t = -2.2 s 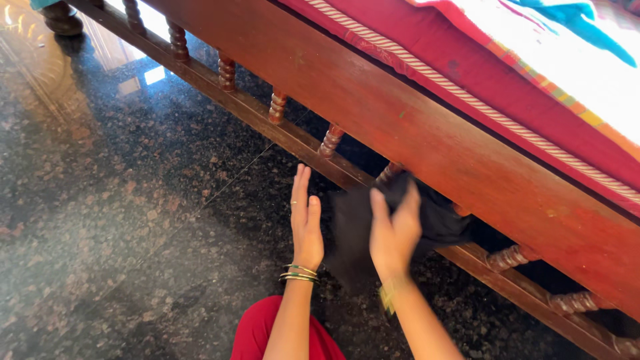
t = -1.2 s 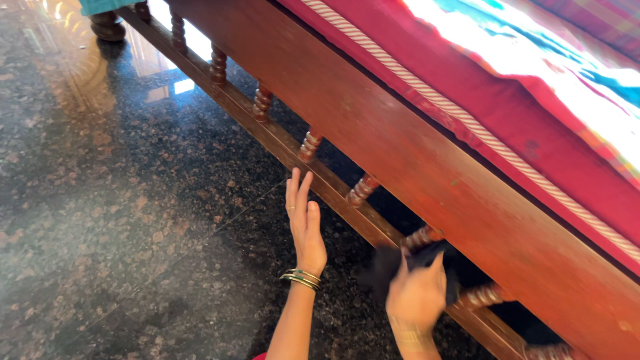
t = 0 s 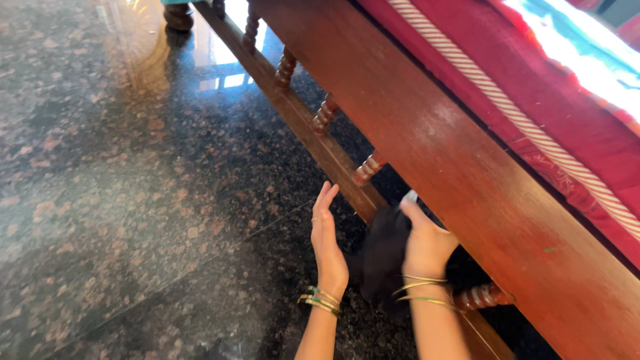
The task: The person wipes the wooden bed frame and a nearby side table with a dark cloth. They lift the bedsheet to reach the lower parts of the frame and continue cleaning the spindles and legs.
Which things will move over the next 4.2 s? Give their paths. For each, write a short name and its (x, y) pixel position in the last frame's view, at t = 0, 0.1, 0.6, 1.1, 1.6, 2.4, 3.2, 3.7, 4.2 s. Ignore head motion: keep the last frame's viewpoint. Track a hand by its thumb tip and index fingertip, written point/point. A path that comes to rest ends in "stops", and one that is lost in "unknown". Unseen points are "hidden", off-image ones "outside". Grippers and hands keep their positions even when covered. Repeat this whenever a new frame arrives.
dark cleaning cloth: (385, 250) (384, 240) (371, 223) (354, 200) (367, 205) outside outside outside outside
left hand: (320, 209)/(334, 184) (318, 208)/(331, 183) (294, 207)/(302, 178) (302, 202)/(313, 176) (343, 237)/(337, 210) outside outside outside outside
right hand: (405, 202)/(420, 195) (407, 201)/(426, 206) (361, 225)/(382, 199) (357, 147)/(364, 146) (353, 238)/(360, 221) outside outside outside outside

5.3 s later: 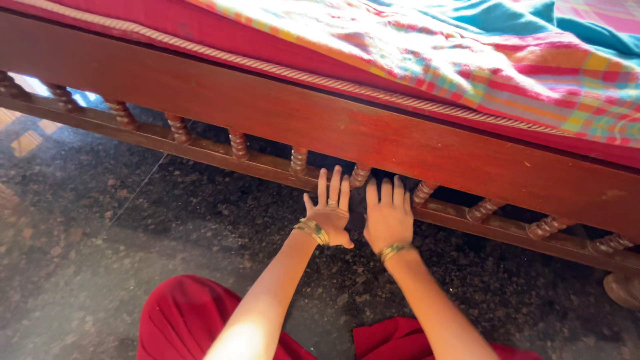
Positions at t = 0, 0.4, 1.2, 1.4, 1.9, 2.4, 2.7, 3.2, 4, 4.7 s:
dark cleaning cloth: (385, 182) (365, 196) (323, 202) (334, 219) (313, 212) (268, 155) (277, 200) (264, 172) (218, 168) (218, 177)
left hand: (352, 246)/(344, 179) (269, 233)/(258, 186) (266, 207)/(255, 192) (260, 204)/(255, 212) (245, 201)/(222, 183) (234, 195)/(199, 167) (216, 172)/(175, 149) (208, 168)/(177, 146) (163, 173)/(162, 157) (161, 170)/(163, 157)
right hand: (369, 221)/(373, 182) (363, 217)/(371, 182) (320, 196)/(330, 170) (315, 198)/(333, 164) (322, 234)/(297, 210) (262, 182)/(256, 144) (263, 189)/(280, 155) (277, 192)/(264, 150) (214, 177)/(232, 146) (233, 179)/(210, 144)

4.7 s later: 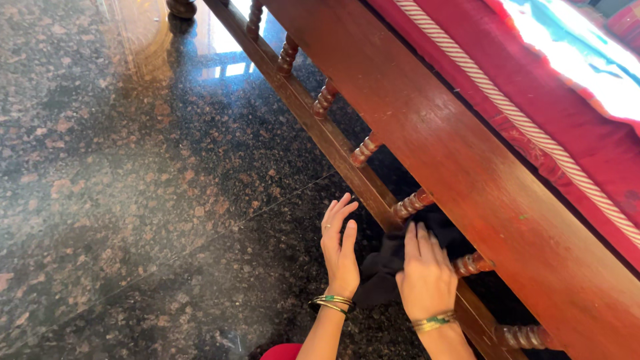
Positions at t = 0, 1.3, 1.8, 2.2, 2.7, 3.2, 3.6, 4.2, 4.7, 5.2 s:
dark cleaning cloth: (392, 260) (357, 216) (448, 321) outside outside outside (471, 153) outside outside (500, 352)
left hand: (353, 222)/(356, 205) (321, 214)/(323, 199) (397, 273)/(391, 241) (425, 332)/(429, 296) outside/(420, 335) (367, 300)/(359, 266) (366, 290)/(352, 257) (374, 305)/(366, 272) (388, 323)/(384, 288) (385, 314)/(378, 281)
right hand: (403, 271)/(411, 225) (352, 247)/(351, 235) (442, 336)/(436, 305) outside outside outside/(638, 355) (423, 203)/(442, 154) outside/(578, 324) outside outside/(502, 350)

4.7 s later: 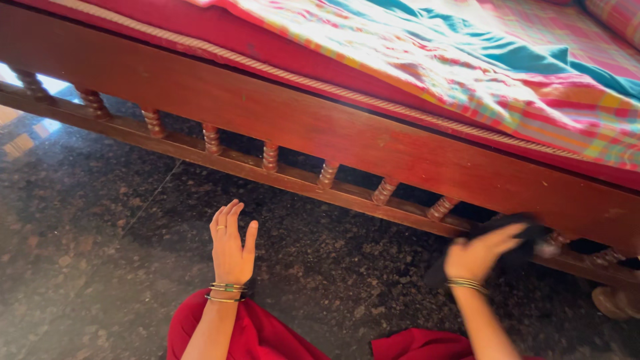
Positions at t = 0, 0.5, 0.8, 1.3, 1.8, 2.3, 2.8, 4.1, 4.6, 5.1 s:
dark cleaning cloth: (505, 245) (322, 191) (347, 181) (205, 150) (229, 177) (268, 221) (145, 293) (25, 43) (13, 16) (105, 106)
teal bedsheet: (460, 38) (460, 38) (460, 38) (460, 38) (460, 38) (460, 38) (460, 38) (87, 7) (129, 27) outside
left hand: (255, 223)/(241, 204) (251, 219)/(236, 203) (241, 211)/(224, 198) (234, 213)/(217, 206) (259, 227)/(242, 213) (208, 257)/(199, 197) (175, 222)/(167, 211) outside outside outside
right hand: (460, 238)/(517, 219) (314, 229)/(320, 188) (335, 208)/(328, 188) (224, 183)/(194, 164) (312, 195)/(299, 176) (289, 186)/(278, 182) (187, 231)/(181, 224) (54, 51)/(42, 38) (16, 22)/(13, 2) (112, 83)/(135, 48)

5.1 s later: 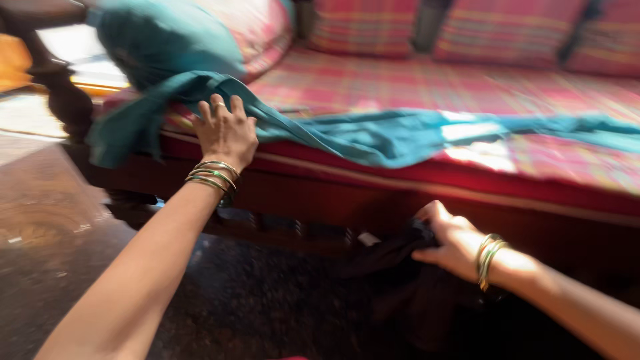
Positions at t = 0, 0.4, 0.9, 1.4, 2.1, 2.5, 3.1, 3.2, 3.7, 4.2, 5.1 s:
dark cleaning cloth: (405, 270) outside (387, 310) (397, 287) (416, 291) (396, 280) (376, 298) (368, 302) (384, 273) (339, 302) (319, 275)
teal bedsheet: (340, 135) (375, 156) stops
left hand: (256, 121)/(238, 100) (314, 217)/(315, 195) (304, 291)/(299, 269) (313, 290)/(303, 267) (307, 290)/(295, 268) (306, 287)/(291, 264) (299, 285)/(287, 265) (298, 285)/(286, 266) (299, 286)/(287, 267) (298, 286)/(286, 263) (258, 265)/(264, 253)
right hand: (416, 253)/(420, 220) (475, 317)/(482, 316) (420, 301)/(444, 303) (405, 251)/(432, 250) (406, 283)/(436, 279) (352, 266)/(386, 256) (349, 255)/(360, 245) (349, 246)/(368, 237) (371, 292)/(369, 262) (338, 275)/(348, 268) (309, 228)/(334, 228)

